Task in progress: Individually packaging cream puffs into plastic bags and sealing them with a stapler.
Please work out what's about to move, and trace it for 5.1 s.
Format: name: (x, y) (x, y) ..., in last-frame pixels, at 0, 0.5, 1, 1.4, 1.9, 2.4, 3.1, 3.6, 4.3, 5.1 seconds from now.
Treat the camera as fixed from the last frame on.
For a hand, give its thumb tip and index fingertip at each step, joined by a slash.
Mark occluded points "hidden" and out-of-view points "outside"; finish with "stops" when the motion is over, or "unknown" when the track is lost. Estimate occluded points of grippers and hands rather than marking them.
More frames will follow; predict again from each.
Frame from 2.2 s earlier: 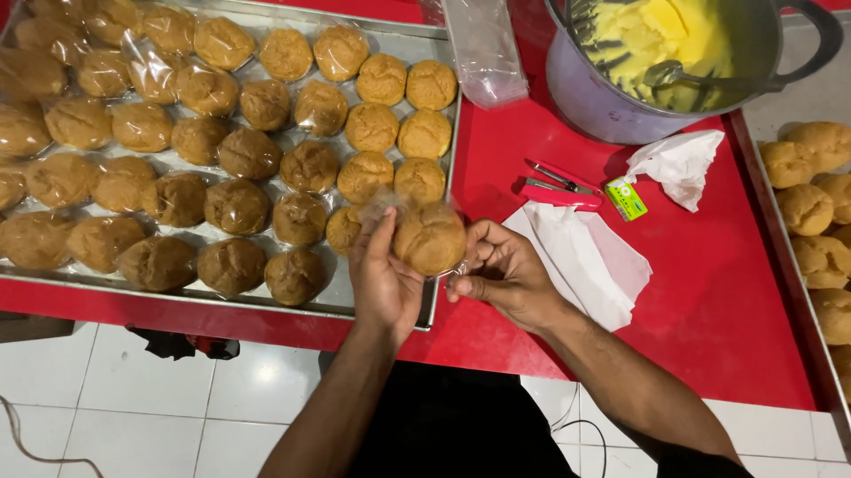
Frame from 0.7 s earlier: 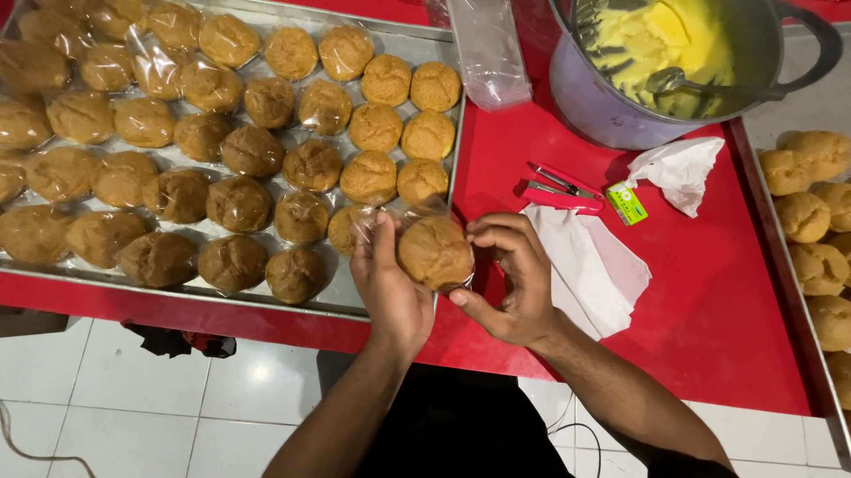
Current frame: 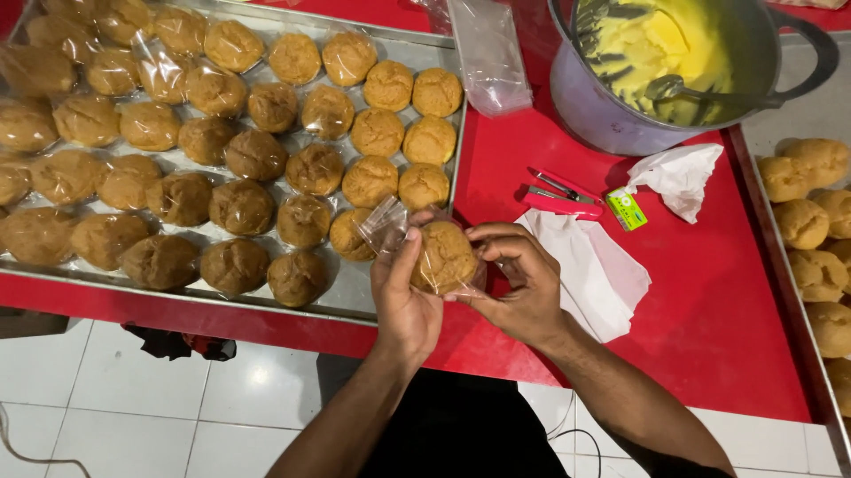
cream puff in clear plastic bag: (443, 258) (446, 273) (448, 282) (449, 286) (451, 289) (469, 337) (480, 301) (489, 298) (484, 294) (485, 271)
left hand: (413, 228)/(423, 213) (425, 233)/(435, 227) (433, 232)/(438, 243) (438, 231)/(440, 240) (432, 235)/(438, 241) (483, 275)/(495, 287) (419, 278)/(449, 260) (481, 277)/(474, 251) (465, 252)/(470, 248) (466, 246)/(469, 242)
right hand: (447, 290)/(483, 256) (495, 255)/(461, 241) (479, 253)/(475, 257) (480, 251)/(482, 257) (487, 257)/(502, 240) (482, 278)/(480, 270) (514, 254)/(536, 244) (499, 245)/(517, 220) (493, 243)/(511, 212) (501, 234)/(514, 212)

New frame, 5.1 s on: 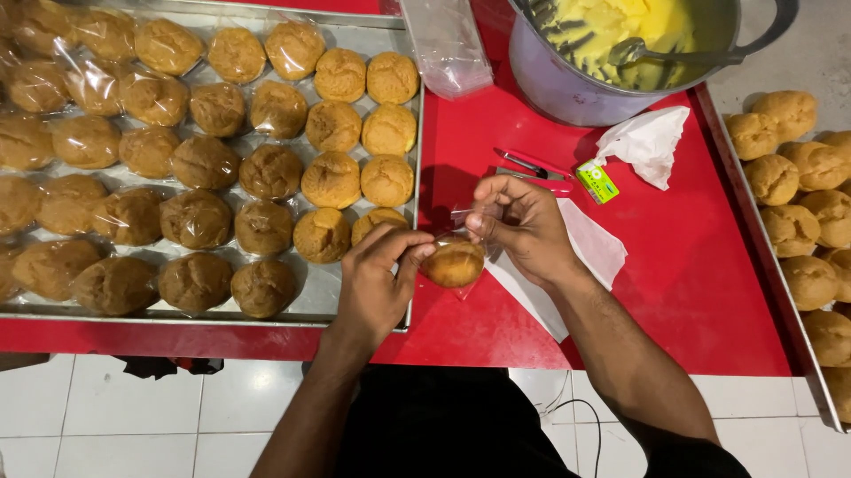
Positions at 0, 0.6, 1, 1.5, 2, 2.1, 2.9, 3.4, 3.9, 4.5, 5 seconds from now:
cream puff in clear plastic bag: (453, 263) (443, 263) (467, 275) (458, 280) (458, 282) (458, 281) (457, 282) (443, 282) (429, 276) (433, 279) (451, 292)
left hand: (430, 240)/(433, 235) (418, 236)/(427, 242) (460, 250)/(452, 238) (441, 232)/(445, 232) (439, 233)/(440, 245) (440, 233)/(438, 245) (434, 234)/(432, 259) (428, 222)/(425, 251) (408, 212)/(410, 242) (421, 221)/(419, 233) (443, 228)/(445, 246)
right hand: (468, 222)/(480, 198) (462, 229)/(466, 229) (474, 215)/(480, 215) (482, 219)/(494, 188) (471, 234)/(488, 191) (475, 231)/(491, 191) (478, 221)/(508, 195) (436, 278)/(452, 290) (429, 312)/(439, 289) (430, 348)/(448, 301) (446, 268)/(446, 240)

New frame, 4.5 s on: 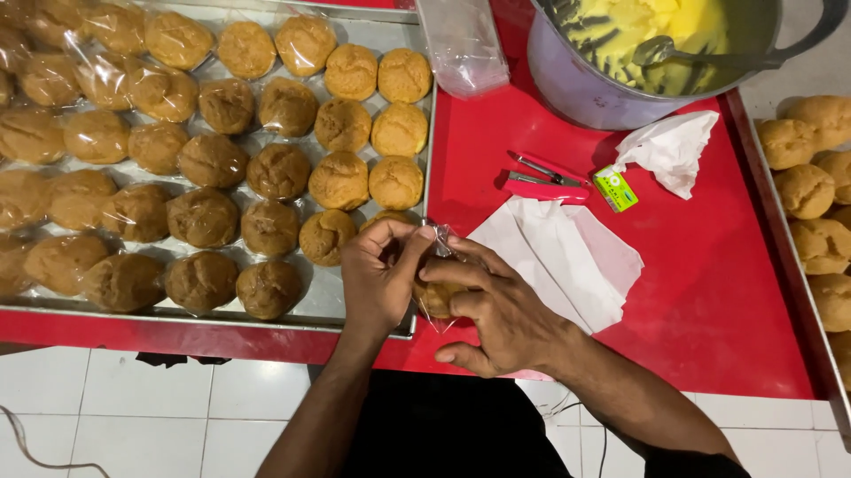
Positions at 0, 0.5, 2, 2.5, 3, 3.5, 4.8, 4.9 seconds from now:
cream puff in clear plastic bag: (440, 289) (458, 304) (458, 297) (461, 296) (452, 231) (414, 255) (465, 317) (465, 316)
left hand: (430, 227)/(428, 239) (452, 238)/(453, 257) (450, 278)/(457, 280) (464, 283)/(463, 278) (477, 335)/(489, 309) (426, 292)/(422, 271) (470, 351)/(478, 323) (470, 351)/(477, 323)
right hand: (434, 363)/(454, 314) (454, 278)/(455, 249) (477, 263)/(469, 273) (478, 273)/(479, 276) (492, 251)/(505, 271) (464, 287)/(465, 298) (444, 273)/(441, 259) (442, 274)/(440, 247)

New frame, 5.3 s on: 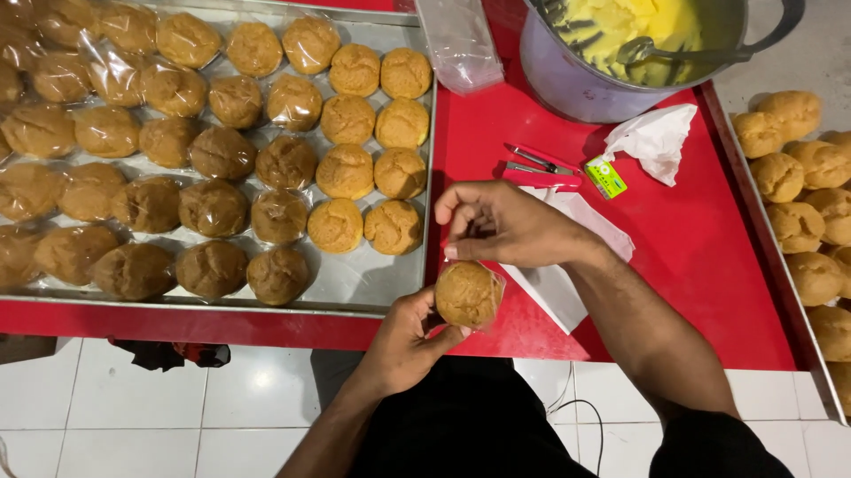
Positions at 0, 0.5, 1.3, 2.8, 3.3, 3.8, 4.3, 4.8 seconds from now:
cream puff in clear plastic bag: (467, 295) (397, 247) (367, 226) (381, 224) (366, 223) (368, 234) (379, 244) (407, 244)
small pink-red stapler: (543, 170) (531, 166) (492, 213) (426, 244) (470, 203) (499, 161) (518, 166) (518, 166)
left hand: (474, 326)/(478, 302) (416, 285)/(410, 276) (390, 259)/(374, 235) (413, 256)/(400, 235) (393, 252)/(379, 233) (400, 265)/(387, 239) (413, 284)/(397, 253) (357, 261)/(355, 230)
right hand: (444, 254)/(440, 231) (521, 207)/(519, 150) (508, 184)/(458, 203) (429, 245)/(413, 248) (472, 202)/(450, 182) (476, 179)/(488, 127) (420, 257)/(414, 266) (449, 232)/(432, 236)

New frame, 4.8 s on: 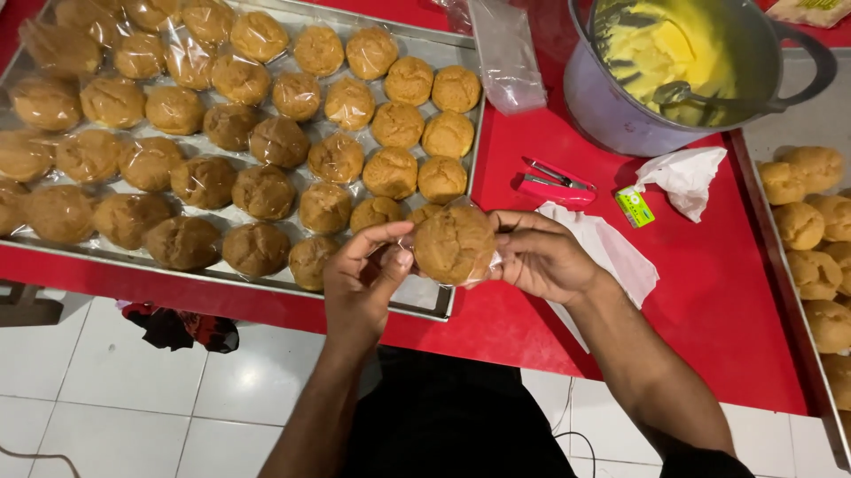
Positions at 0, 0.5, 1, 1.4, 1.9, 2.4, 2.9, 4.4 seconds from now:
cream puff in clear plastic bag: (453, 244) (452, 244) (439, 247) (434, 250) (432, 249) (391, 247) (377, 259) (385, 268)
left hand: (406, 255)/(405, 227) (400, 248)/(402, 244) (402, 255)/(406, 250) (394, 259)/(398, 254) (405, 265)/(405, 263) (355, 261)/(387, 244) (344, 275)/(370, 253) (378, 293)/(372, 242)
right hand: (495, 237)/(478, 240) (494, 234)/(477, 233) (459, 272)/(456, 219) (466, 253)/(467, 249) (459, 246)/(462, 247) (408, 262)/(413, 252) (403, 231)/(387, 204) (408, 268)/(408, 248)

